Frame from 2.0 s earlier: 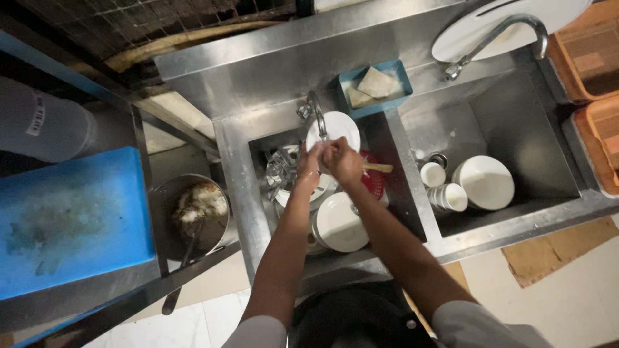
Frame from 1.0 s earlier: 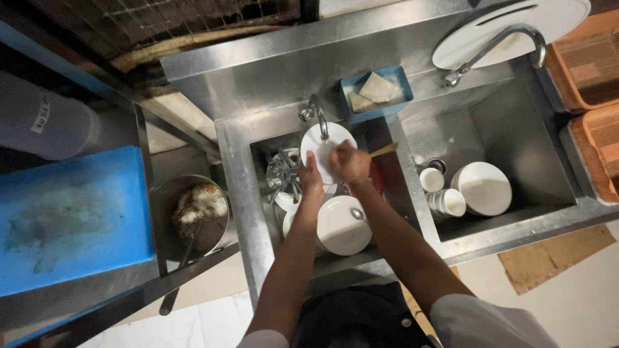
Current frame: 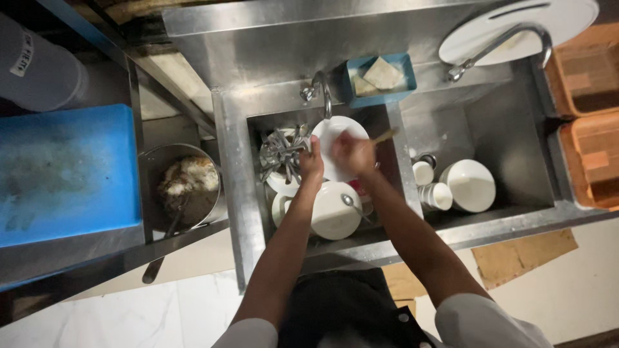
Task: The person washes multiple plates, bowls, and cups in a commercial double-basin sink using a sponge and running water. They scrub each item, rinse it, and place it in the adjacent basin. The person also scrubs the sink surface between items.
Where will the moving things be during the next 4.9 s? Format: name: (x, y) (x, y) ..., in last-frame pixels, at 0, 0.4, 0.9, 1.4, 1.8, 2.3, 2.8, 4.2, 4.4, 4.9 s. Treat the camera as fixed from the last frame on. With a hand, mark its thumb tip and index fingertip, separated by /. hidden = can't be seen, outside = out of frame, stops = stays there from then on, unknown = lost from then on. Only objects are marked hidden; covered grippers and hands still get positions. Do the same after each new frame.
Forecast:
small white plate: (339, 147) (340, 151) (343, 153) (338, 152) (338, 147) (339, 154) (343, 154) (328, 143) (329, 143) (339, 128)
gold ladle: (371, 142) (373, 146) (374, 152) (370, 151) (368, 151) (373, 147) (366, 149) (377, 155) (372, 184) (341, 172)
left hand: (315, 138)/(319, 152) (320, 138)/(323, 157) (322, 140)/(324, 158) (318, 138)/(319, 144) (320, 138)/(321, 152) (319, 140)/(317, 152) (318, 142)/(323, 156) (323, 151)/(318, 141) (323, 155)/(316, 141) (335, 140)/(323, 126)
right hand: (331, 147)/(336, 145) (338, 147)/(344, 142) (337, 148)/(343, 147) (335, 150)/(341, 148) (330, 151)/(337, 150) (331, 151)/(336, 149) (329, 149)/(335, 149) (383, 144)/(381, 151) (379, 161)/(378, 163) (342, 162)/(344, 154)

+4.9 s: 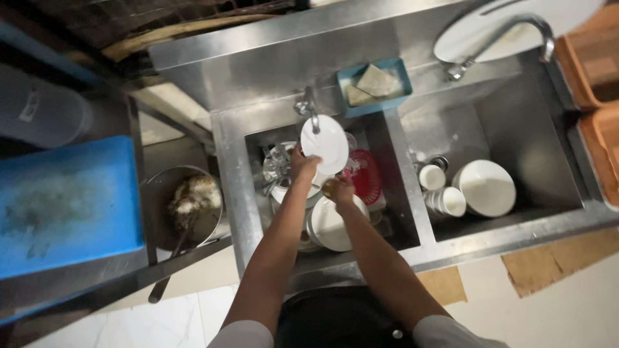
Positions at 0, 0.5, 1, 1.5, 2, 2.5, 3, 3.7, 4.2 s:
small white plate: (325, 145) (313, 160) (329, 159) (323, 164) (321, 185) (331, 174) (340, 171) (348, 167) (408, 170)
gold ladle: (332, 189) (323, 175) (314, 162) (305, 148) stops
soapy green sponge: (376, 81) (376, 81) (389, 87) (334, 154) (317, 196) (331, 182) (332, 177) (345, 206) (416, 204)
left hand: (321, 158)/(309, 145) (307, 166)/(296, 159) (314, 164)/(304, 157) (312, 164)/(314, 161) (306, 182)/(313, 180) (300, 166)/(309, 165) (312, 163)/(317, 160) (337, 187)/(337, 184) (361, 188)/(357, 187)
right hand: (334, 178)/(335, 169) (345, 160)/(344, 155) (373, 90)/(390, 72) (328, 166)/(334, 149) (323, 203)/(327, 186) (325, 196)/(324, 187) (325, 182)/(327, 163) (361, 193)/(371, 180) (435, 184)/(440, 182)

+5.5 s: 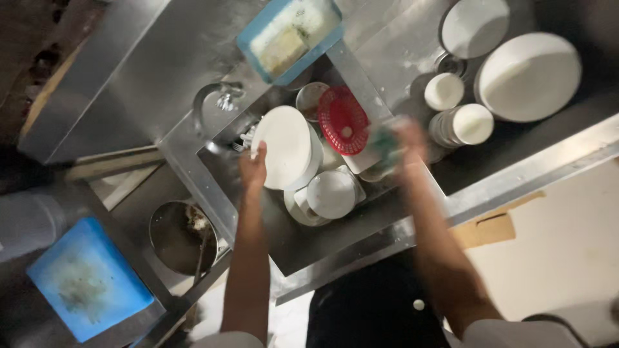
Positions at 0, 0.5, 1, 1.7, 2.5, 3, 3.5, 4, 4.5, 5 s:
soapy green sponge: (389, 145) (292, 157) (263, 160) (305, 160) (331, 170) (344, 159) (369, 155) (443, 88) (402, 95) (357, 171)
large cream plate: (285, 148) (278, 175) (291, 172) (262, 160) (282, 146) (289, 145) (319, 139) (420, 58) (398, 57) (384, 61)
left hand: (266, 149)/(261, 150) (250, 184)/(264, 168) (251, 180)/(269, 164) (233, 175)/(242, 162) (275, 174)/(274, 162) (270, 151)/(264, 144) (285, 144)/(289, 145) (303, 175)/(293, 168) (312, 184)/(301, 178) (309, 192)/(298, 193)
right hand: (392, 130)/(391, 117) (268, 175)/(274, 156) (264, 176)/(258, 157) (314, 153)/(293, 147) (308, 171)/(311, 150) (306, 170)/(310, 144) (342, 153)/(348, 139) (426, 74)/(426, 70) (406, 82)/(403, 84) (345, 179)/(352, 160)

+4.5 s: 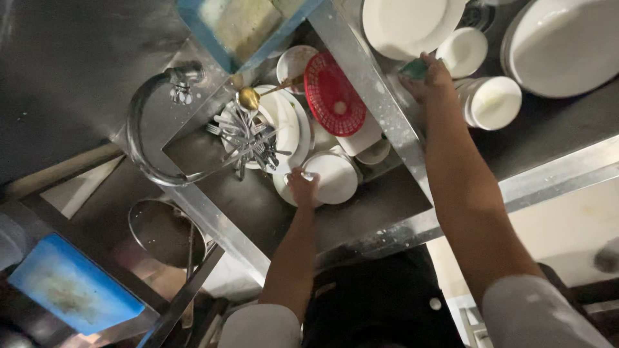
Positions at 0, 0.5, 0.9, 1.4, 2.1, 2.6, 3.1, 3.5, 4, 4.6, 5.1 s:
soapy green sponge: (417, 69) (361, 185) (319, 169) (269, 189) (255, 178) (273, 197) (269, 176) (288, 166) (399, 92) (446, 59) (328, 198)
large cream plate: (411, 17) (385, 37) stops
small white plate: (331, 179) (325, 183) (318, 189) (276, 178) (261, 186) (233, 201) (252, 160) (250, 189) (336, 102) (441, 44) (441, 44)
small white plate: hidden hidden hidden hidden (301, 219) (301, 219) (301, 219) (301, 219) (317, 205) (331, 193) (252, 148)
left hand: (315, 178)/(301, 172) (311, 187)/(299, 188) (295, 180)/(291, 170) (251, 177)/(267, 161) (221, 174)/(238, 158) (216, 179)/(210, 165) (256, 154)/(273, 143) (289, 190)/(276, 165) (327, 175)/(304, 166) (318, 196)/(307, 197) (253, 147)/(246, 137)
right hand: (423, 52)/(418, 53) (347, 195)/(355, 171) (303, 187)/(316, 168) (280, 197)/(277, 191) (269, 186)/(260, 174) (258, 208)/(252, 185) (271, 183)/(274, 165) (271, 184)/(277, 151) (388, 90)/(390, 77) (462, 34)/(448, 38) (316, 204)/(319, 176)

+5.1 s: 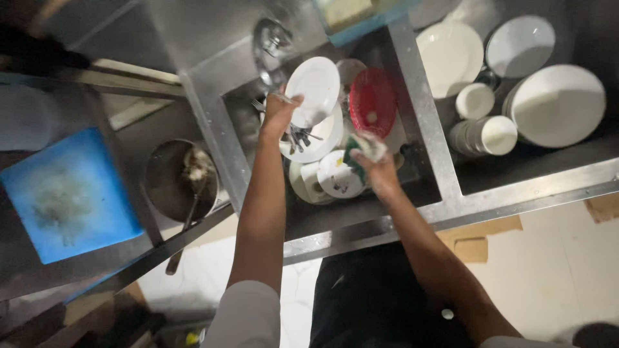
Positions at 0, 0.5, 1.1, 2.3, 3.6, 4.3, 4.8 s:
soapy green sponge: (364, 154) (289, 139) (279, 125) (320, 150) (324, 122) (447, 109) (498, 74)
small white plate: (312, 92) (285, 123) (306, 132) (297, 137) (308, 109) (408, 91) (452, 70)
left hand: (301, 101)/(295, 92) (269, 127)/(282, 115) (267, 125)/(285, 121) (286, 116)/(289, 115) (320, 116)/(323, 102) (351, 149)/(345, 131) (321, 166)/(309, 163)
right hand: (353, 155)/(362, 134) (291, 142)/(289, 126) (293, 140)/(293, 123) (305, 149)/(296, 133) (315, 122)/(316, 102) (434, 106)/(436, 101) (517, 60)/(501, 58)

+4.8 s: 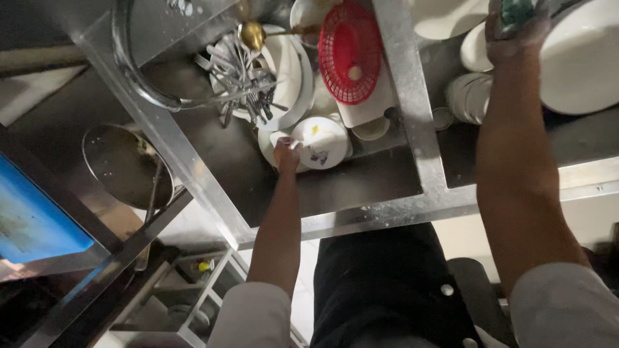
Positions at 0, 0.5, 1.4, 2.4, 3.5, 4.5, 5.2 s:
soapy green sponge: (516, 14) (395, 113) (236, 95) (250, 110) (254, 121) (445, 54) (370, 104)
small white plate: (441, 15) outside outside outside outside outside hidden
small white plate: (319, 143) (323, 152) (250, 95) (271, 126) (233, 118) (457, 15) outside
left hand: (302, 143)/(289, 140) (305, 148)/(293, 146) (213, 100)/(236, 98) (228, 113)/(240, 114) (258, 110)/(264, 108) (199, 49)/(207, 52) (203, 33)/(184, 22)
right hand: outside (395, 106)/(403, 86) (248, 117)/(248, 102) (244, 132)/(243, 118) (242, 134)/(243, 114) (468, 32)/(462, 22) (382, 105)/(385, 80)

